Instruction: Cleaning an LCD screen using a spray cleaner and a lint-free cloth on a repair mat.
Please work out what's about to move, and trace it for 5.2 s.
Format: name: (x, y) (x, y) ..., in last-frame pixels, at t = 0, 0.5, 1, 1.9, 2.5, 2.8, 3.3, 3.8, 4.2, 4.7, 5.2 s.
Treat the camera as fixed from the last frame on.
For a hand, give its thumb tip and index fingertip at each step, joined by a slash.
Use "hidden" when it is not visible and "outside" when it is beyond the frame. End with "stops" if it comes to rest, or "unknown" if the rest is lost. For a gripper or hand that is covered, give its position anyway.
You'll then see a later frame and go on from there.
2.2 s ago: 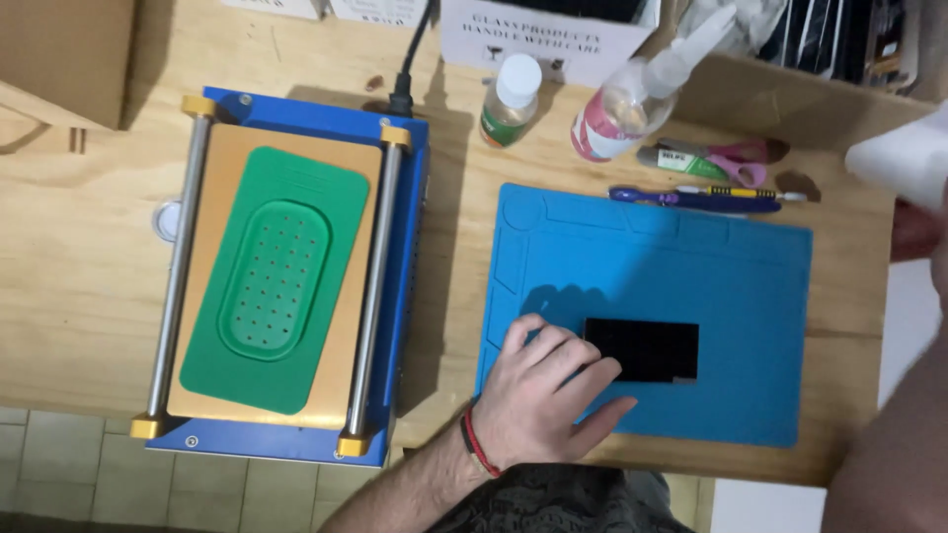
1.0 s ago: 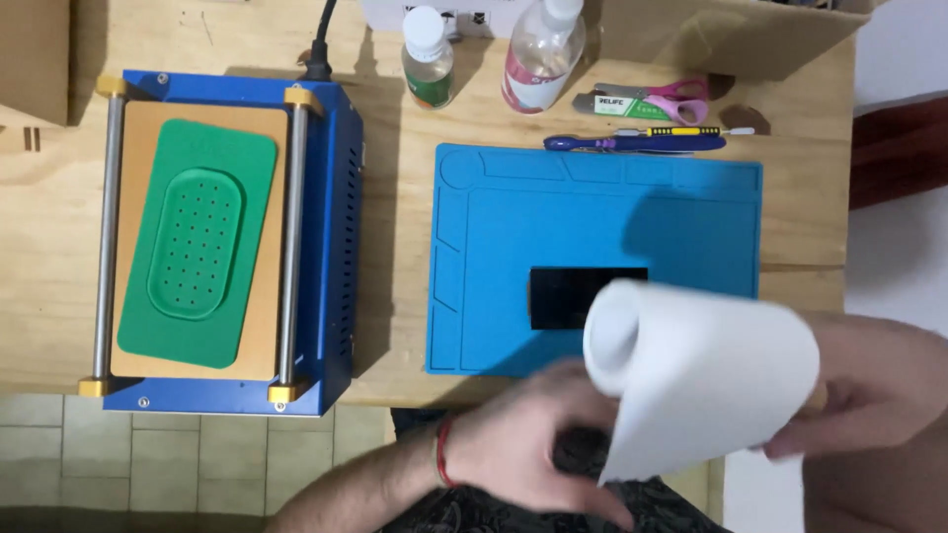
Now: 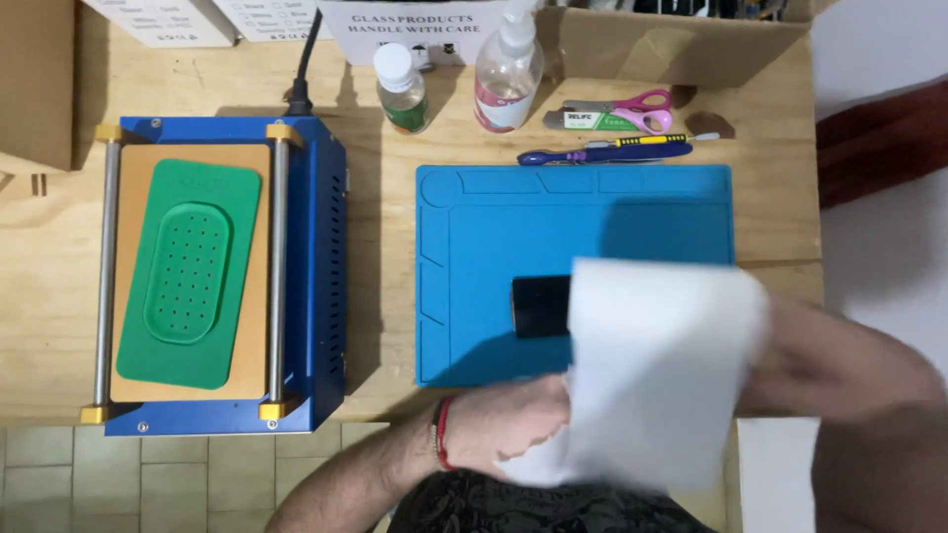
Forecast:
white paper towel roll: (667, 326) (862, 91) (778, 86) stops
torn white paper towel sheet: (541, 459) (588, 485) (610, 497) (572, 503) (465, 252) (464, 240) (480, 236) (480, 235) (477, 234) (460, 230) (542, 319)
clear spray bottle with pink label: (508, 77) (508, 77) (508, 77) (508, 77) (510, 89) (532, 74) (606, 320) (600, 314) (604, 313) (521, 106) (488, 119)
right hand: (717, 387)/(686, 378) (843, 122)/(879, 156) (901, 343)/(814, 300) (649, 466)/(633, 465) (491, 77)/(532, 7) (553, 44)/(554, 24) (584, 265)/(557, 269) (566, 268)/(548, 291) (568, 264)/(551, 284) (508, 40)/outside (544, 93)/(559, 25)

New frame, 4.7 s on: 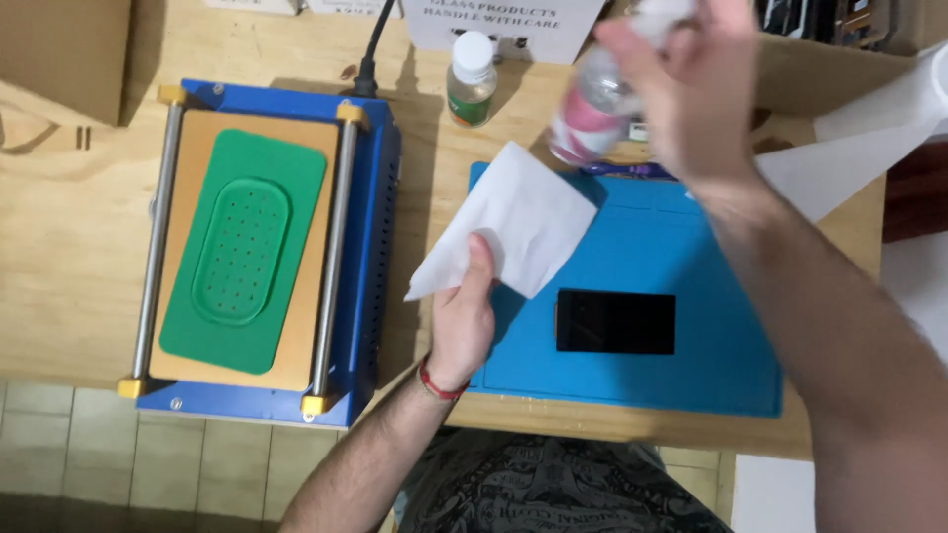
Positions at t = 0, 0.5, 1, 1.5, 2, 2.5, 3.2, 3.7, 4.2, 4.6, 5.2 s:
torn white paper towel sheet: (511, 222) (588, 325) (626, 321) (586, 304) (664, 342) (587, 292) (595, 299) (600, 323) (592, 291) (590, 316) (615, 287)
clear spray bottle with pink label: (604, 98) (562, 108) (562, 108) (562, 108) (562, 108) hidden hidden hidden hidden hidden hidden
left hand: (476, 242)/(488, 212) (587, 348)/(608, 307) (702, 421)/(645, 309) (568, 340)/(556, 315) (637, 401)/(641, 344) (562, 339)/(538, 282) (566, 347)/(535, 278) (561, 340)/(540, 277) (565, 342)/(538, 275) (564, 341)/(541, 277) (565, 342)/(548, 284)
right hand: (600, 25)/outside (625, 87)/(658, 14) (676, 400)/(650, 314) (560, 403)/(571, 306) (621, 427)/(647, 346) (532, 424)/(569, 302) (525, 410)/(568, 300) (532, 448)/(570, 328) (524, 408)/(566, 292) (532, 451)/(560, 321) (549, 397)/(591, 282)

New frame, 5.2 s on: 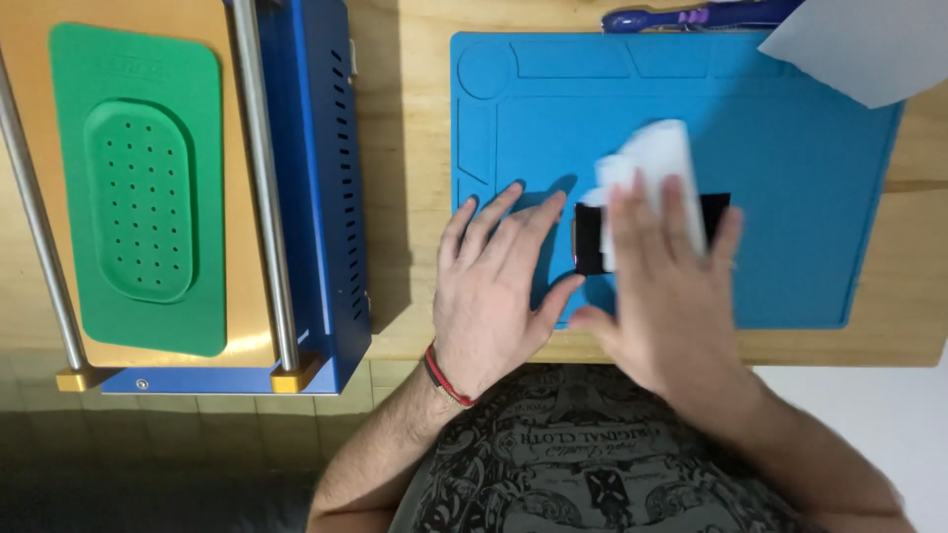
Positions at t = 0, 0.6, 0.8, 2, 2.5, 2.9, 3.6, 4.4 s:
torn white paper towel sheet: (649, 190) (680, 234) (679, 234) (613, 280) (590, 273) (603, 270) (735, 244) (655, 255)
left hand: (584, 271)/(560, 198) (569, 204)/(568, 212) (569, 195)/(566, 205) (541, 211)/(549, 201) (534, 215)/(551, 201) (532, 215)/(550, 202) (600, 247)/(574, 196) (621, 294)/(584, 199)
right hand: (567, 323)/(617, 187) (594, 358)/(645, 242) (592, 357)/(645, 242) (563, 417)/(589, 281) (536, 419)/(577, 276) (543, 402)/(590, 271) (631, 353)/(717, 238) (585, 395)/(617, 260)

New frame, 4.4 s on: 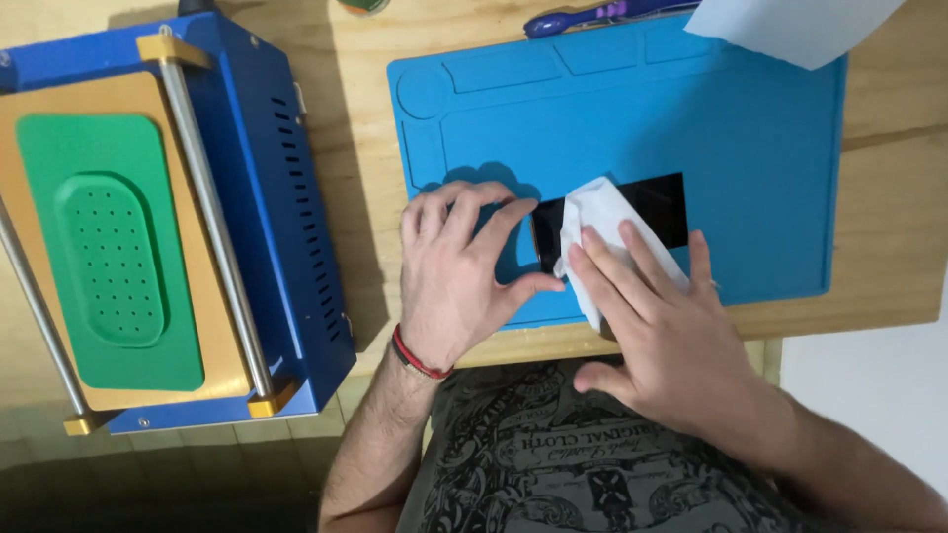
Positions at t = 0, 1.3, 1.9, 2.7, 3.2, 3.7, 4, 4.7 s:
torn white paper towel sheet: (610, 244) (586, 230) (616, 175) (598, 198) (679, 213) (641, 298) (584, 288) (577, 342)
left hand: (570, 287)/(529, 200) (574, 281)/(529, 206) (579, 280)/(533, 205) (582, 292)/(536, 204) (528, 257)/(517, 215) (644, 369)/(607, 263) (583, 295)/(575, 282) (501, 307)/(560, 293)
right hand: (560, 390)/(574, 254) (542, 377)/(548, 242) (524, 311)/(590, 168) (522, 339)/(573, 201) (629, 299)/(658, 222) (683, 310)/(676, 287) (634, 317)/(633, 291) (588, 310)/(575, 294)

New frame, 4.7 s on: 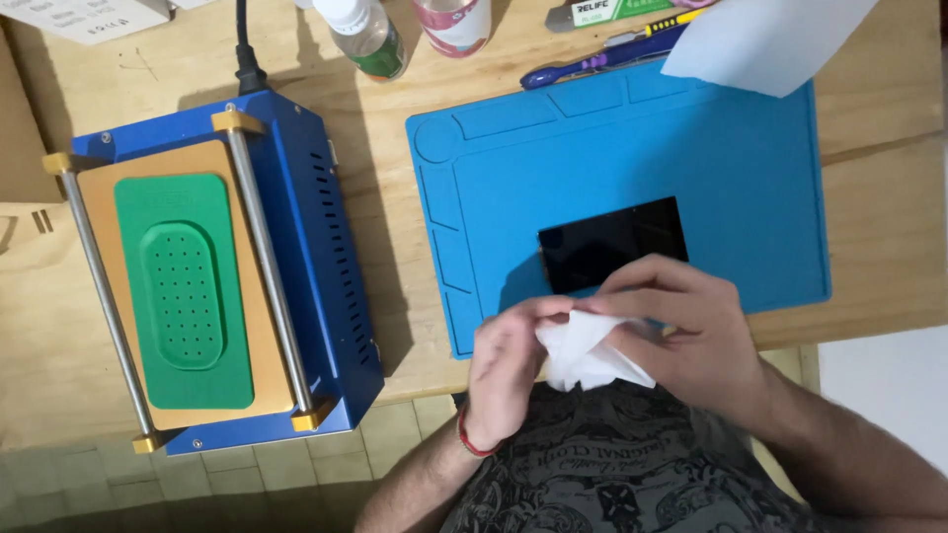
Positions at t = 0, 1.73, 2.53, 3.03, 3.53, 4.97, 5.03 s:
torn white paper towel sheet: (592, 349) (484, 254) (524, 211) (513, 219) (515, 244) (652, 231) (608, 226)
clear spray bottle with pink label: (452, 22) hidden (647, 308) (579, 74) (478, 27) stops
left hand: (520, 319)/(573, 305) (471, 270)/(466, 258) (505, 246)/(502, 231) (496, 251)/(489, 234) (488, 268)/(480, 256) (552, 286)/(533, 199) (552, 286)/(534, 199)

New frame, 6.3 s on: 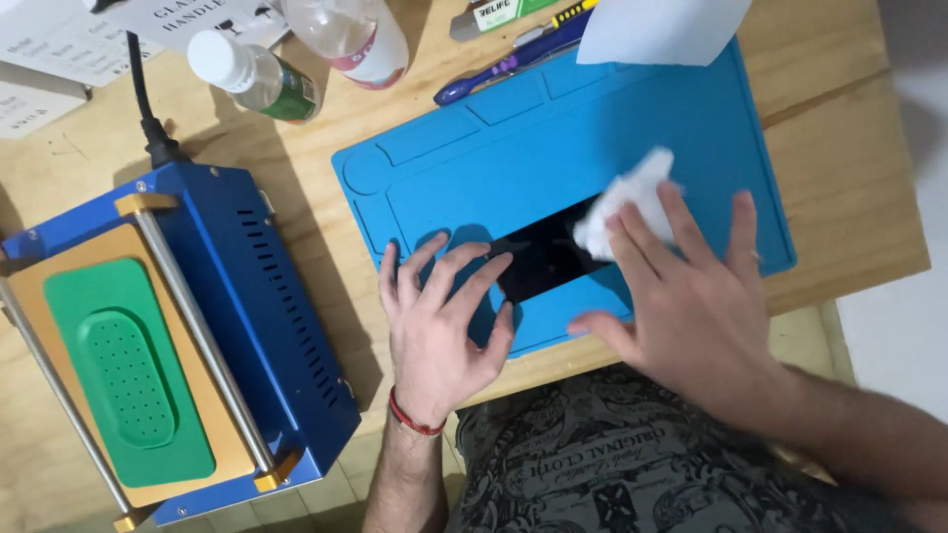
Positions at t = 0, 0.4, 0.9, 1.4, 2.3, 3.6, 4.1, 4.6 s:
torn white paper towel sheet: (628, 207) (590, 193) (626, 218) (597, 262) (526, 281) (553, 234) (526, 254) (514, 267)
left hand: (507, 301)/(509, 261) (510, 301)/(511, 260) (507, 303)/(508, 263) (465, 300)/(502, 261) (469, 294)/(501, 261) (450, 278)/(431, 263) (450, 275)/(433, 262) (442, 270)/(429, 260)
right hand: (563, 322)/(614, 221) (536, 332)/(564, 221) (612, 363)/(613, 238) (630, 382)/(580, 276) (565, 395)/(527, 297) (582, 377)/(547, 241) (564, 392)/(521, 268) (519, 418)/(505, 282)

